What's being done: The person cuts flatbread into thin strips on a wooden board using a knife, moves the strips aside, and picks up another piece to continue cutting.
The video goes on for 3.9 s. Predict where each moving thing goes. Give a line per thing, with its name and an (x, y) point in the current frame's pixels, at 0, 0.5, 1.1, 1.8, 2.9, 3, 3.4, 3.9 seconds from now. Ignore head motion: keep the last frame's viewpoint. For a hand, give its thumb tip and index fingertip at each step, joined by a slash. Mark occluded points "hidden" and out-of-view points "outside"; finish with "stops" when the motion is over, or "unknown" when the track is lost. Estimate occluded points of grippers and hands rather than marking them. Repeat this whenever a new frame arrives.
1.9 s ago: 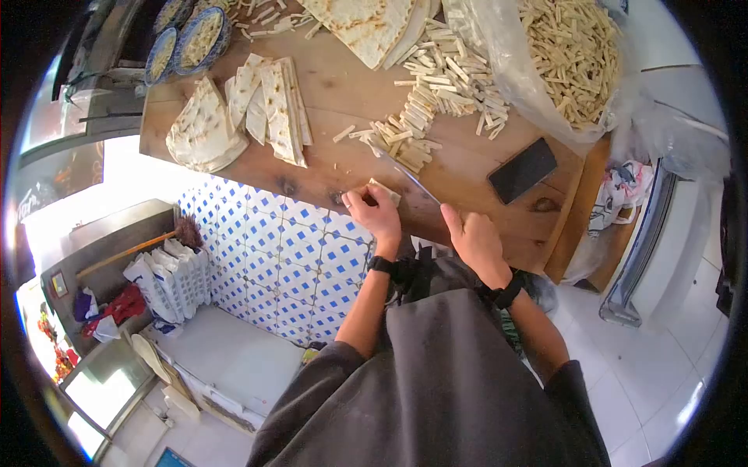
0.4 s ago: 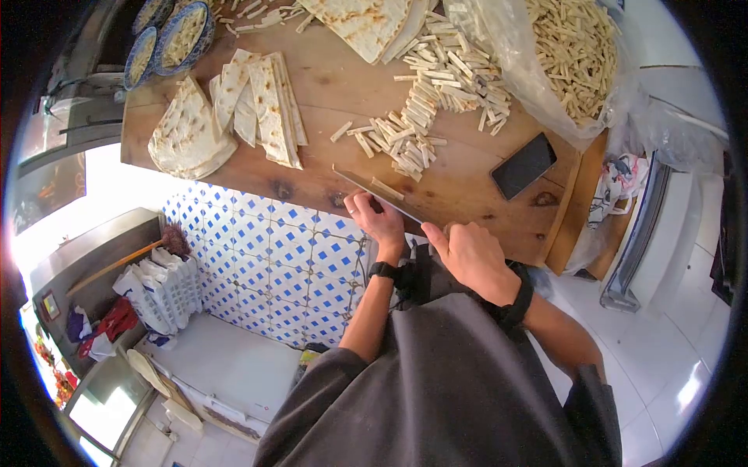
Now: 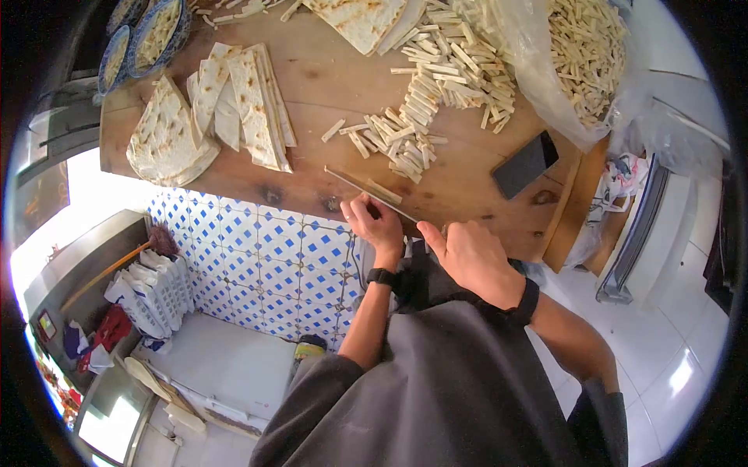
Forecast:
steel kitchen knife: (376, 197) (358, 187) (426, 192) (404, 225) (397, 221) stops
left hand: (372, 199)/(369, 202) (376, 199)/(369, 204) (373, 196)/(370, 202) (365, 201)/(350, 196) (378, 202)/(360, 205) stops
right hand: (421, 227)/(456, 252) (391, 213)/(425, 228) (461, 217)/(469, 240) (438, 255)/(461, 262) (430, 251)/(457, 263) (431, 253)/(458, 265) (431, 255)/(458, 267) (438, 253)/(458, 264)

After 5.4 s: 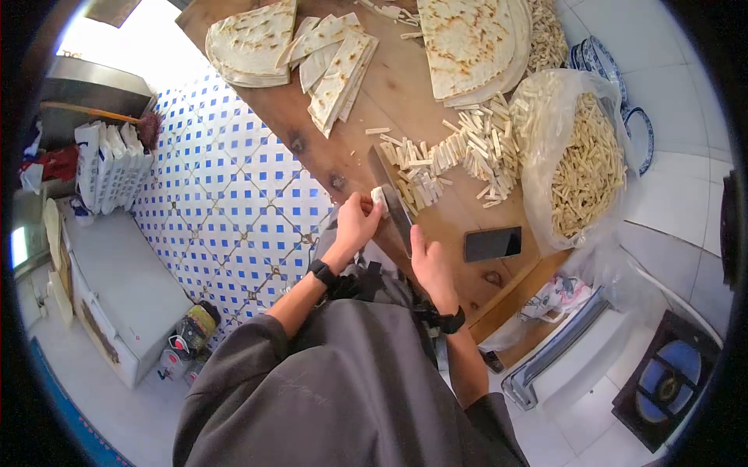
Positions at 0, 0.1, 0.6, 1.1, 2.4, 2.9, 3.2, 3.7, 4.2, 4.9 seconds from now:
steel kitchen knife: (395, 204) (393, 204) (392, 202) (407, 214) (388, 224) (386, 222) (382, 220) (383, 222) (385, 213) (376, 192)
small flatbread end piece: (380, 201) (379, 200) (381, 205) (381, 204) (376, 216) hidden hidden hidden hidden hidden
right hand: (415, 227)/(417, 255) (414, 226)/(414, 257) (407, 234)/(404, 254) (414, 249)/(418, 266) (402, 265)/(412, 281) (405, 267)/(413, 275) (406, 267)/(412, 273) (408, 268)/(416, 271) (407, 258)/(414, 266) (394, 233)/(401, 241)

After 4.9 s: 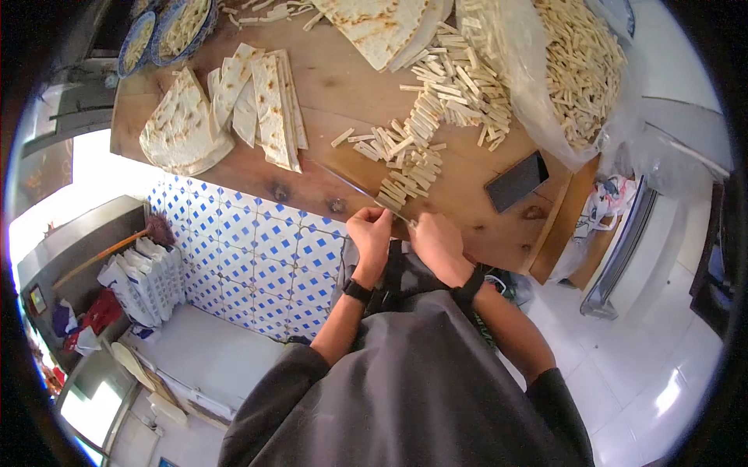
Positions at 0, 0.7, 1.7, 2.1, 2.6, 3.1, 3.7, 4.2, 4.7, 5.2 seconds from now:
steel kitchen knife: (374, 197) (481, 221) (515, 217) (511, 212) (492, 213) (459, 199) (441, 179) (363, 124) (337, 144) (351, 149)
long narrow stack of flatbread: (278, 110) (278, 110) (278, 110) (278, 110) (278, 110) (286, 92) (324, 149) (303, 169) (293, 179) (304, 190)
loose pile of thin flatbread strips: (439, 105) (439, 105) (456, 79) (450, 78) stops
left hand: (386, 208)/(385, 215) (395, 199)/(384, 195) (473, 120)/(428, 64) (440, 150)/(417, 92) (409, 114)/(366, 87) (319, 116)/(278, 117) (318, 175)/(306, 147) (322, 168)/(306, 144) (318, 159)/(307, 144) (339, 169)/(316, 145)
right hand: (412, 228)/(422, 230) (495, 265)/(498, 278) (521, 262)/(522, 279) (516, 260)/(519, 275) (495, 268)/(499, 284) (463, 256)/(473, 271) (455, 231)/(466, 247) (380, 163)/(401, 181) (357, 177)/(380, 193) (371, 181)/(392, 192)

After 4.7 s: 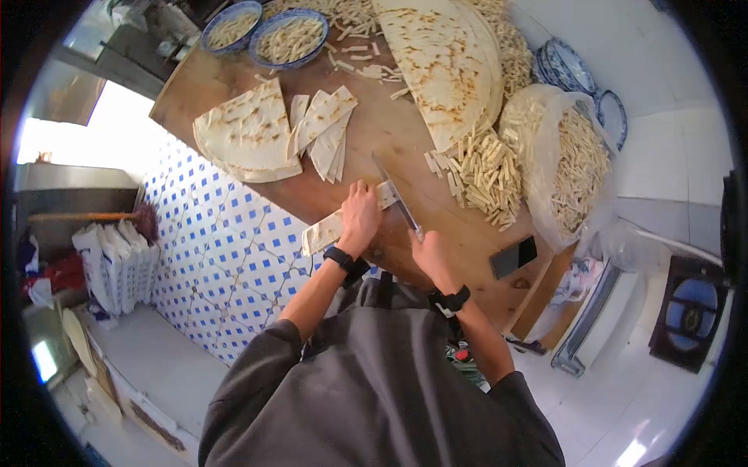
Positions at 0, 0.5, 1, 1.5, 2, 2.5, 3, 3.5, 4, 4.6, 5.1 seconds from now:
steel kitchen knife: (399, 201) (402, 208) (404, 207) (402, 207) (398, 210) (408, 222) (406, 225) (410, 227) (380, 195) (407, 230) (404, 229)
long narrow stack of flatbread: (349, 218) (359, 230) (360, 229) (359, 233) (357, 239) (358, 239) (356, 241) (358, 239) (360, 237) (354, 240) (355, 241)
left hand: (376, 209)/(371, 194) (389, 222)/(377, 196) (355, 248)/(344, 226) (380, 213)/(364, 203) (384, 195)/(378, 200) (384, 203)/(374, 196) (388, 207)/(371, 196) (378, 204)/(370, 199) stops
right hand: (410, 231)/(421, 248) (414, 237)/(425, 250) (416, 233)/(426, 244) (417, 235)/(428, 246) (416, 237)/(426, 248) (429, 258)/(435, 268) (431, 266)/(437, 273) (435, 260)/(443, 272) (402, 230)/(410, 239) (428, 268)/(436, 278) (430, 266)/(438, 280)

